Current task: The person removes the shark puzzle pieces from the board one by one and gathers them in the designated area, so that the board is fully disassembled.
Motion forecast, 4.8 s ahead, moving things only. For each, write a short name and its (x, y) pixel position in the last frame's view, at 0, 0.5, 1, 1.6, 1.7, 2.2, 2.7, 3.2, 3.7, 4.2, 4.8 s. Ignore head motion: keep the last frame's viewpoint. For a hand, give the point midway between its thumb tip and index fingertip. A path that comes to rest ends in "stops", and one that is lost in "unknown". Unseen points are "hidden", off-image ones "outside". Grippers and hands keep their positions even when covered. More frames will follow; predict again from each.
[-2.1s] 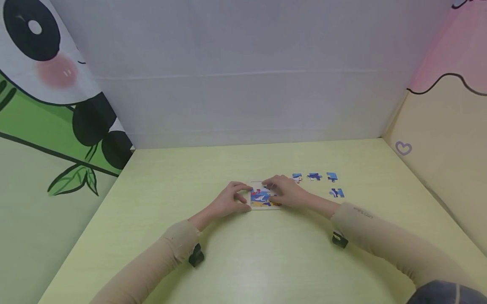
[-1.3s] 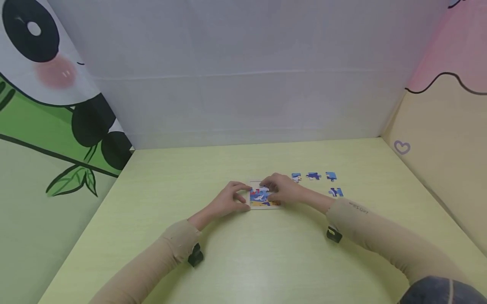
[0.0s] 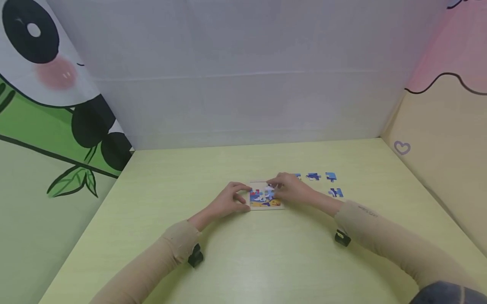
light blue and white shark puzzle piece: (269, 193) (286, 192) (303, 193) (318, 193) stops
right hand: (263, 189) (279, 188) (296, 189) (311, 191) (312, 191) (313, 192) (312, 192) (312, 192) (311, 191) (294, 182) (259, 188)

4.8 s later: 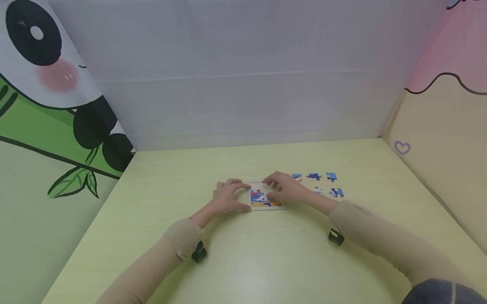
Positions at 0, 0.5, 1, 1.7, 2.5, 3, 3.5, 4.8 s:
blue and red puzzle piece: (256, 194) (256, 194) (256, 195) (256, 194) (257, 194) (258, 194) (271, 193) (302, 194)
right hand: (258, 189) (252, 194) (251, 194) (249, 193) (250, 194) (252, 193) (264, 192) (296, 195)

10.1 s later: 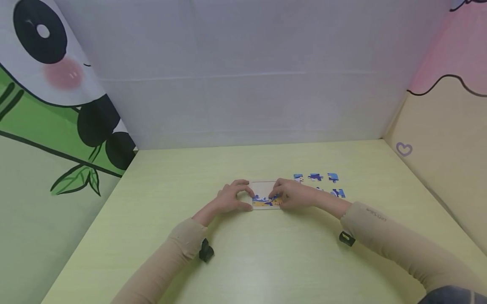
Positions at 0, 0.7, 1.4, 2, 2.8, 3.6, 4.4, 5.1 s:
orange and blue corner puzzle piece: (277, 201) (283, 201) (296, 208) (318, 217) (346, 213) stops
right hand: (268, 201) (274, 201) (288, 208) (308, 217) (334, 213) (336, 213) (336, 213) (335, 207)

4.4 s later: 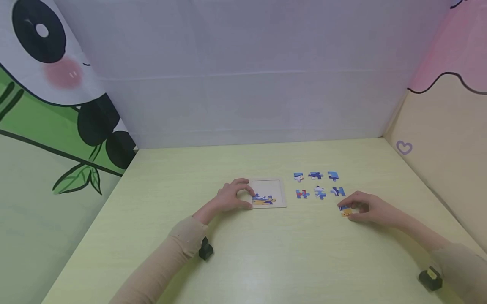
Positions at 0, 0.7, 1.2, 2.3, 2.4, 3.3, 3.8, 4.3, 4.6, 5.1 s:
blue, white and yellow edge puzzle piece: (269, 201) (269, 201) (269, 201) (269, 201) (269, 201) (269, 201) (269, 201) (269, 201) (269, 201) (284, 204)
right hand: (336, 211) (334, 205) (307, 194) (263, 198) (263, 199) (262, 200) (261, 201) (260, 200) (263, 200) (277, 205)

